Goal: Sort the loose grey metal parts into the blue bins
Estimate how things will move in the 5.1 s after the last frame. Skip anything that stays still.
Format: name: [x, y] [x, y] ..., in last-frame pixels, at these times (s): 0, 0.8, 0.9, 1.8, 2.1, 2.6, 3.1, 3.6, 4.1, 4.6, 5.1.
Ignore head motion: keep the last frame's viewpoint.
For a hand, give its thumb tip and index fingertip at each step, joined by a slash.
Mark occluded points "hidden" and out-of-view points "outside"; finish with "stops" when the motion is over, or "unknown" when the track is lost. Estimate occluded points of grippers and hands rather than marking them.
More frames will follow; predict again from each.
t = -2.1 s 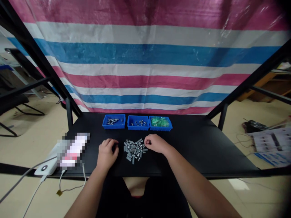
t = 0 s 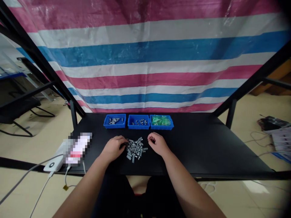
small silver bolt: hidden [132, 136] [132, 136] [133, 137] [133, 137] [140, 128] hidden hidden hidden hidden hidden
left hand: [124, 145]/[128, 143] [121, 144]/[122, 141] [125, 150]/[127, 144] [119, 138]/[121, 136] [124, 144]/[128, 139] [126, 145]/[129, 143] [126, 144]/[127, 144] stops
right hand: [150, 140]/[148, 140] [150, 139]/[150, 139] [150, 139]/[150, 139] [139, 137]/[136, 135] [134, 138]/[132, 137] [141, 129]/[139, 126] [143, 131]/[142, 130] [144, 140]/[142, 141] [137, 139]/[134, 138] [138, 134]/[134, 134] [137, 127]/[135, 125]

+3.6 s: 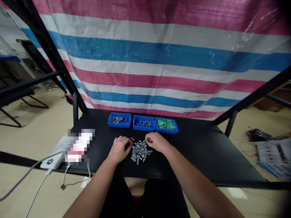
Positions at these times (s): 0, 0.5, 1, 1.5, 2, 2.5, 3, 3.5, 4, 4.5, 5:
right hand: [149, 142]/[147, 143] [142, 140]/[139, 139] [143, 135]/[139, 135] [143, 129]/[141, 126] [138, 143]/[136, 143] [143, 130]/[141, 130] [144, 132]/[142, 132] [147, 142]/[147, 141] [149, 135]/[149, 134] [148, 139]/[147, 138] [147, 146]/[145, 146]

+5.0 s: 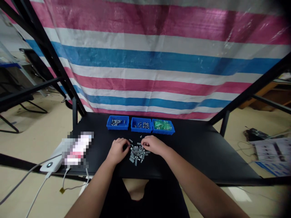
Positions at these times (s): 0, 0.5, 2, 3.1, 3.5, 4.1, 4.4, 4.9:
left hand: [129, 146]/[129, 146] [129, 146]/[129, 146] [129, 146]/[129, 146] [129, 146]/[129, 146] [129, 146]/[129, 146] [129, 146]/[129, 146] [129, 146]/[129, 146] [120, 123]/[119, 121]
right hand: [145, 147]/[143, 147] [146, 137]/[144, 135] [146, 146]/[143, 145] [150, 142]/[148, 140] [146, 138]/[144, 135] [148, 136]/[147, 134] [151, 146]/[148, 144] [152, 152]/[149, 151]

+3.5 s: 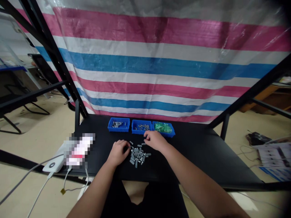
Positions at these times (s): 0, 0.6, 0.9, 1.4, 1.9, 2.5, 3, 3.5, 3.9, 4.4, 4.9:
grey metal sleeve: [148, 154] [148, 154] [148, 154] [150, 153] [131, 132] hidden hidden hidden hidden hidden hidden
grey metal sleeve: [131, 143] [131, 143] [131, 143] [131, 143] [131, 143] [128, 134] hidden hidden hidden hidden hidden
grey metal sleeve: [144, 144] [144, 144] [144, 144] [144, 144] hidden hidden [145, 145] [109, 122] [103, 132] hidden hidden
left hand: [129, 148]/[130, 147] [129, 148]/[130, 148] [129, 148]/[129, 148] [121, 125]/[120, 122] [123, 145]/[125, 142] [127, 136]/[126, 136] [121, 142]/[122, 141] [122, 145]/[123, 144] [117, 141]/[117, 138] [107, 136]/[109, 135] [116, 127]/[121, 123]
right hand: [147, 140]/[145, 137] [148, 137]/[147, 136] [151, 148]/[148, 146] [152, 154]/[149, 153] [135, 135]/[134, 134] [146, 145]/[143, 143] [144, 145]/[143, 145] [140, 143]/[136, 141] [138, 141]/[135, 141] [140, 139]/[138, 139] [146, 151]/[139, 148]

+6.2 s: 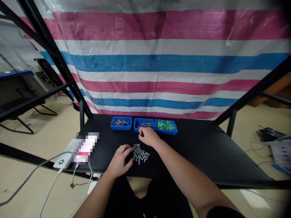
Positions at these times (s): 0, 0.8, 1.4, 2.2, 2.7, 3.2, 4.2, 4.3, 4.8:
grey metal sleeve: hidden [148, 151] [148, 151] [148, 151] [145, 151] [149, 149] [107, 135] [107, 135] hidden
left hand: [132, 158]/[136, 150] [132, 153]/[133, 153] [122, 130]/[124, 125] [130, 156]/[134, 155] [130, 156]/[132, 156] [130, 156]/[132, 156] [121, 150]/[122, 145] [113, 143]/[114, 137] [114, 128]/[115, 125]
right hand: [141, 135]/[141, 136] [152, 152]/[148, 151] [155, 153]/[152, 152] [154, 150]/[151, 150] [149, 150]/[145, 148] [151, 151]/[149, 150] [131, 127]/[130, 125] [134, 130]/[132, 130] [149, 151]/[146, 150]

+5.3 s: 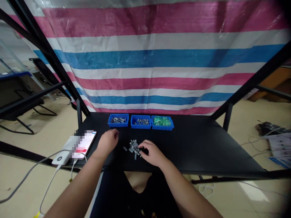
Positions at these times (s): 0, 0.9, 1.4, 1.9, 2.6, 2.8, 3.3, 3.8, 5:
left hand: [116, 136]/[119, 134] [115, 132]/[118, 126] [124, 151]/[126, 147] [128, 153]/[131, 149] [128, 152]/[130, 149] stops
right hand: [142, 151]/[139, 148] [136, 144]/[134, 143] [139, 134]/[136, 133] [143, 140]/[141, 139] [142, 133]/[142, 130] [143, 143]/[142, 141] [143, 132]/[142, 131] [142, 138]/[139, 133] [139, 137]/[136, 134]

